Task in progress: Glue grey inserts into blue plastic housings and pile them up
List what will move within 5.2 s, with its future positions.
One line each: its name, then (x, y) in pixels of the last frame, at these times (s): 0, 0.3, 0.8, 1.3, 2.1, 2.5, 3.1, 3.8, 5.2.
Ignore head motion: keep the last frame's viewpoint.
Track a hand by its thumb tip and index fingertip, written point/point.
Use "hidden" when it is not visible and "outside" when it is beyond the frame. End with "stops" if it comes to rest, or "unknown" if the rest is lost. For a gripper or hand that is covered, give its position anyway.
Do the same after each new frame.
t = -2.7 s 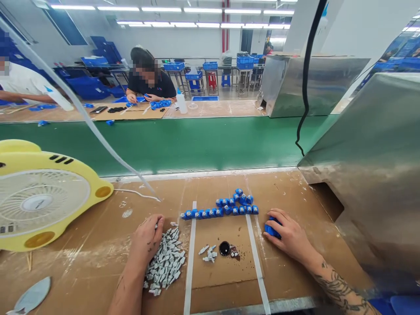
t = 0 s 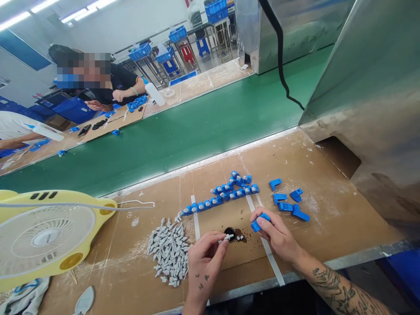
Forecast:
blue plastic housing: (261, 222) (255, 227) (250, 232) (202, 198) (208, 194) stops
blue plastic housing: (275, 184) (275, 184) (275, 184) (275, 184) (272, 182) (264, 217) (256, 222) (258, 223) (247, 232)
small grey insert: (228, 237) (241, 235) (242, 239) hidden hidden hidden hidden hidden hidden
small grey insert: hidden hidden hidden hidden (190, 223) (206, 235) (223, 235) (224, 237) (238, 240)
left hand: (227, 237)/(228, 240) (240, 237)/(242, 240) (237, 242)/(244, 240) (194, 200)/(197, 203) (194, 226)/(193, 214) (210, 238)/(205, 232) (225, 235)/(225, 237) (222, 237)/(227, 240) (233, 244)/(237, 247)
right hand: (253, 217)/(249, 224) (248, 220)/(245, 230) (246, 225)/(245, 235) (259, 210)/(258, 216) (274, 182)/(266, 185) (259, 217)/(250, 215) (250, 221)/(244, 219) (250, 223)/(242, 221) (233, 221)/(239, 234)

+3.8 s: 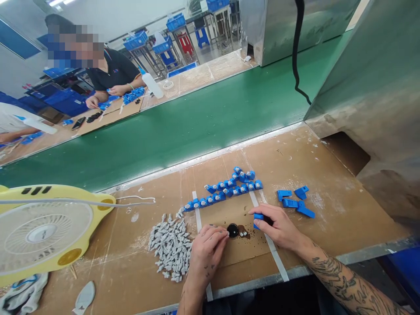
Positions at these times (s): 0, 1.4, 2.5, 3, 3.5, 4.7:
blue plastic housing: (261, 220) (250, 228) (196, 196) stops
blue plastic housing: (284, 194) (284, 194) (284, 194) (285, 195) (277, 218) (257, 219)
small grey insert: (228, 234) (243, 237) hidden hidden hidden hidden
small grey insert: hidden hidden hidden hidden (215, 239) (231, 234)
left hand: (226, 233)/(231, 237) (238, 241)/(243, 244) (170, 208)/(177, 210) (182, 213)/(184, 216) (212, 237)/(214, 240) (228, 233)/(229, 238)
right hand: (254, 219)/(246, 218) (238, 218)/(244, 230) (285, 196)/(271, 202) (281, 193)/(276, 201) (272, 214)/(265, 217) (250, 225)/(251, 218)

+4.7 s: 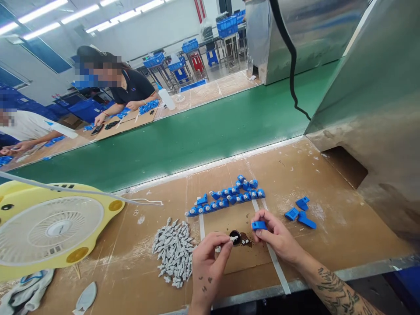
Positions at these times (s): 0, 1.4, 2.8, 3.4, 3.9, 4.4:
blue plastic housing: (259, 226) (219, 213) (209, 197) stops
blue plastic housing: (292, 214) hidden (280, 229) (280, 214) (265, 231) (268, 228)
small grey insert: hidden hidden hidden (197, 231) (222, 238) (208, 233)
left hand: (231, 237)/(232, 243) (212, 215)/(216, 219) (184, 226)/(188, 222) (194, 232)/(199, 231) (220, 238)/(224, 243) (202, 236)/(207, 233)
right hand: (253, 231)/(254, 224) (263, 225)/(255, 212) (264, 227)/(265, 225) (269, 207)/(266, 212) (250, 231)/(257, 237) (253, 226)/(261, 235)

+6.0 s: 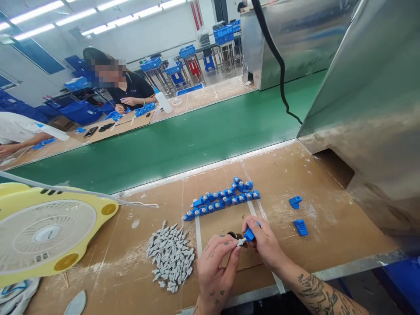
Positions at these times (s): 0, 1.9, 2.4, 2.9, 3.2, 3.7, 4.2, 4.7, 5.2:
blue plastic housing: (251, 233) (214, 185) stops
blue plastic housing: (301, 227) hidden hidden (275, 227) stops
small grey insert: hidden hidden hidden (193, 231) (197, 237) (217, 241) (212, 242) hidden hidden
left hand: (233, 245)/(239, 247) (179, 233)/(185, 228) (180, 236)/(185, 232) (194, 233)/(197, 229) (197, 238)/(200, 232) (218, 242)/(216, 242) (209, 241)/(213, 243) (214, 238)/(222, 239) (219, 242)/(224, 244)

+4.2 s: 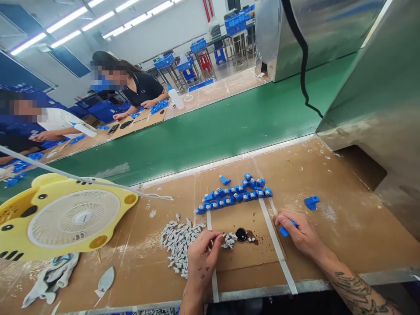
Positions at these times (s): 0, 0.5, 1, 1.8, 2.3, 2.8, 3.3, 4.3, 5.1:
blue plastic housing: (287, 227) (287, 228) (287, 228) (287, 228) (286, 227) (287, 229) (287, 230) (287, 227) (276, 229)
small grey insert: hidden hidden hidden (234, 227) (233, 224) (243, 267) (219, 246) (240, 240) (255, 240)
left hand: (220, 234)/(224, 237) (224, 232)/(233, 233) (230, 236)/(235, 239) (229, 226)/(234, 227) (229, 226)/(236, 222) (230, 276)/(229, 280) (215, 250)/(223, 239) (234, 240)/(239, 243) (248, 240)/(251, 243)
right hand: (277, 214)/(280, 231) (277, 214)/(280, 230) (277, 214)/(280, 230) (276, 214)/(280, 230) (276, 214)/(280, 231) (275, 215)/(280, 231) (277, 216)/(280, 232) (278, 214)/(278, 230) (274, 221)/(268, 219)

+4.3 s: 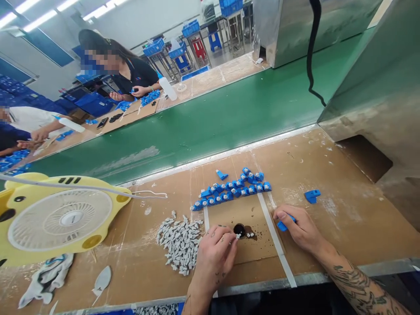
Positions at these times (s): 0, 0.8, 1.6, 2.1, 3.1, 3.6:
blue plastic housing: (285, 222) (274, 224) (272, 241) (268, 230) (238, 175) (238, 175)
small grey insert: (238, 236) (253, 238) (262, 246) hidden hidden hidden
left hand: (232, 237)/(237, 240) (246, 238)/(249, 241) (265, 245)/(264, 262) (256, 234)/(255, 252) (185, 214)/(187, 223) (204, 228)/(207, 225)
right hand: (278, 210)/(277, 225) (274, 218)/(267, 215) (271, 240)/(259, 238) (268, 231)/(258, 216) (306, 195)/(308, 193) unknown

